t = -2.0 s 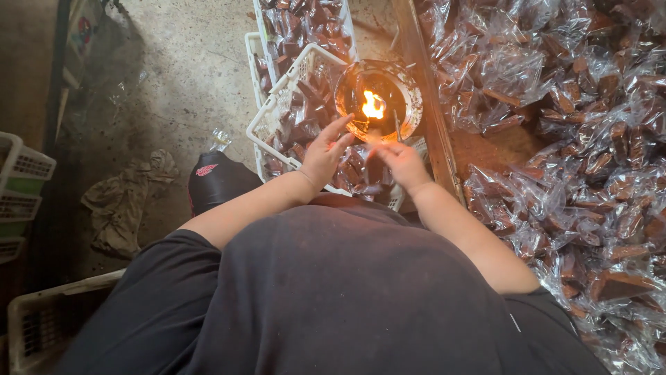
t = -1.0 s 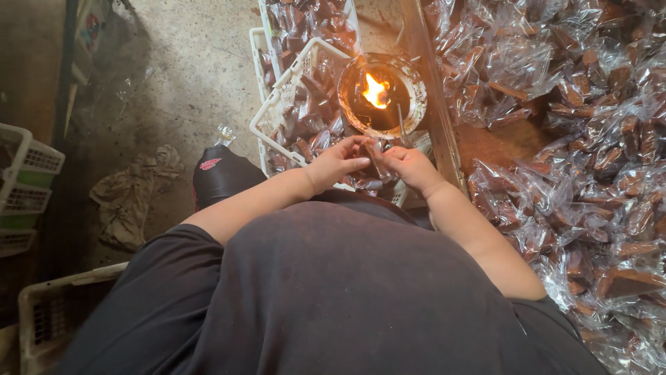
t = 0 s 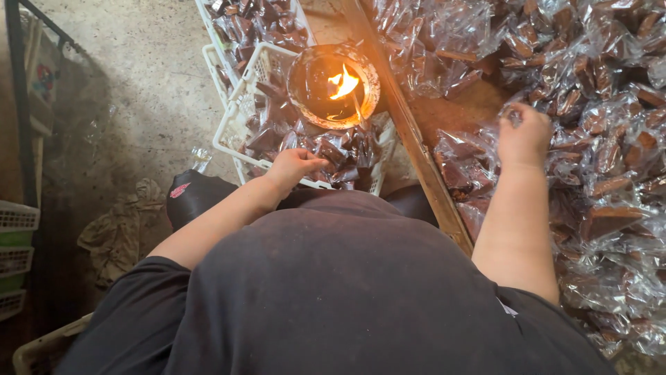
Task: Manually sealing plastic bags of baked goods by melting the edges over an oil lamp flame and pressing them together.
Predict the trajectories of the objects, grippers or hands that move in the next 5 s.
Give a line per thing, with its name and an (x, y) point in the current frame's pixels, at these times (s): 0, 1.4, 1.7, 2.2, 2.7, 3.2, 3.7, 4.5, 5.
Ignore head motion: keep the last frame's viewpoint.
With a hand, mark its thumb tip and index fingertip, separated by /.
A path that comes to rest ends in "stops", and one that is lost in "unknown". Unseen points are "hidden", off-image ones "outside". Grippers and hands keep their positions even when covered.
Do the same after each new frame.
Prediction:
brown cake wedge in clear plastic bag: (512, 116) (342, 146) (335, 160) (336, 142) stops
left hand: (329, 163)/(319, 170) (344, 158)/(341, 130) (334, 158)/(329, 132) (338, 153)/(323, 125) (332, 148)/(321, 137) (332, 145)/(327, 132) (331, 148)/(321, 135) (324, 146)/(316, 137) (319, 143)/(310, 128)
right hand: (496, 125)/(507, 109) (368, 138)/(361, 129) (353, 164)/(351, 148) (379, 127)/(375, 129) (370, 133)/(375, 125) (364, 136)/(365, 132) (371, 134)/(374, 130) (365, 132)/(368, 127) (372, 127)/(366, 131)

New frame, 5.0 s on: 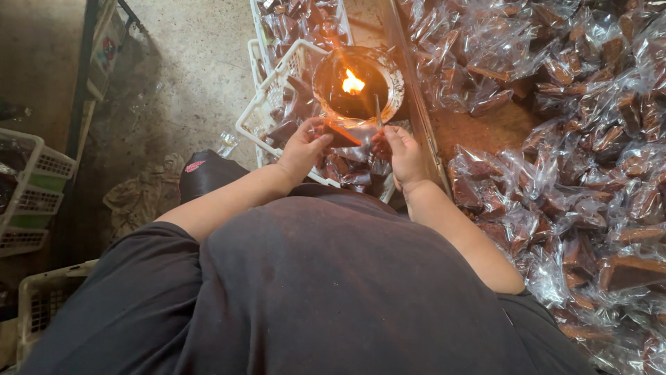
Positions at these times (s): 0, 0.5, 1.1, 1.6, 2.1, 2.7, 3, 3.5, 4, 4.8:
brown cake wedge in clear plastic bag: (344, 134) (344, 136) (343, 150) (349, 155) (353, 158) (352, 120) (350, 115) (356, 140) (329, 149) hidden
left hand: (331, 136)/(325, 120) (341, 149)/(333, 127) (340, 137)/(341, 136) (342, 143)/(336, 147) (355, 182)/(350, 158) (352, 140)/(353, 145) (350, 133)/(355, 143) (347, 148)/(347, 129) (335, 150)/(329, 144) (345, 141)/(351, 128)
right hand: (385, 128)/(378, 131) (363, 144)/(368, 141) (359, 144)/(353, 131) (373, 143)/(370, 130) (379, 136)/(378, 143) (413, 117)/(406, 112) (400, 122)/(394, 120) (379, 134)/(381, 139) (394, 134)/(400, 128) (390, 143)/(407, 107)

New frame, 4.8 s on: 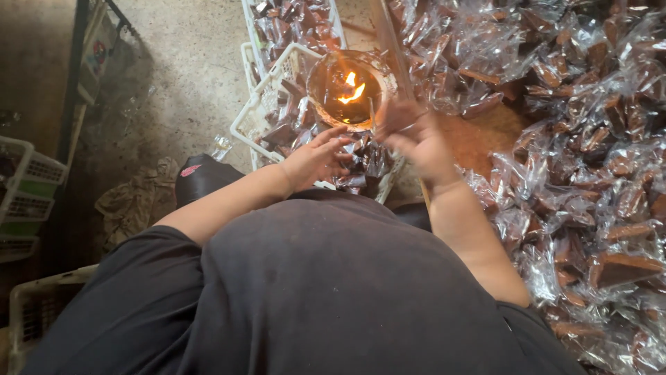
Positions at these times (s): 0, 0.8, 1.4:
brown cake wedge in clear plastic bag: (390, 118) (344, 134) (355, 149)
left hand: (342, 143)/(347, 130) (342, 145)/(334, 128) (349, 154)/(343, 152)
right hand: (386, 145)/(402, 109) (407, 120)/(405, 121) (376, 142)/(373, 124)

